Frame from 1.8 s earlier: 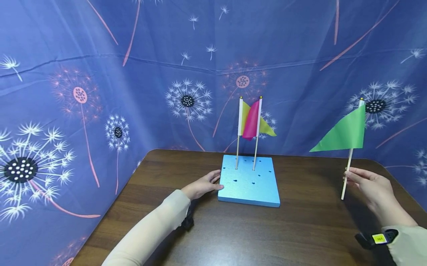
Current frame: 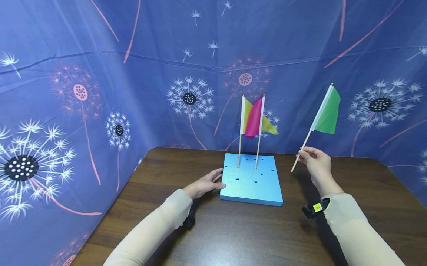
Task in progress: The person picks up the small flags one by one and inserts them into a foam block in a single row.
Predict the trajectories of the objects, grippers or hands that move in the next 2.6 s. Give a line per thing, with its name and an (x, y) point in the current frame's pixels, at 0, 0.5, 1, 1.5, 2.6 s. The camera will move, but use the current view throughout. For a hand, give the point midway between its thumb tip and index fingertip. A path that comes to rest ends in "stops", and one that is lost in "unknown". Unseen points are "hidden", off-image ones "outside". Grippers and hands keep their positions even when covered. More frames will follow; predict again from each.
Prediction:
green triangular flag on a stick: (326, 117) (318, 119) (305, 120) (295, 120) (291, 120)
right hand: (306, 150) (296, 150) (288, 150) (283, 153) (281, 155)

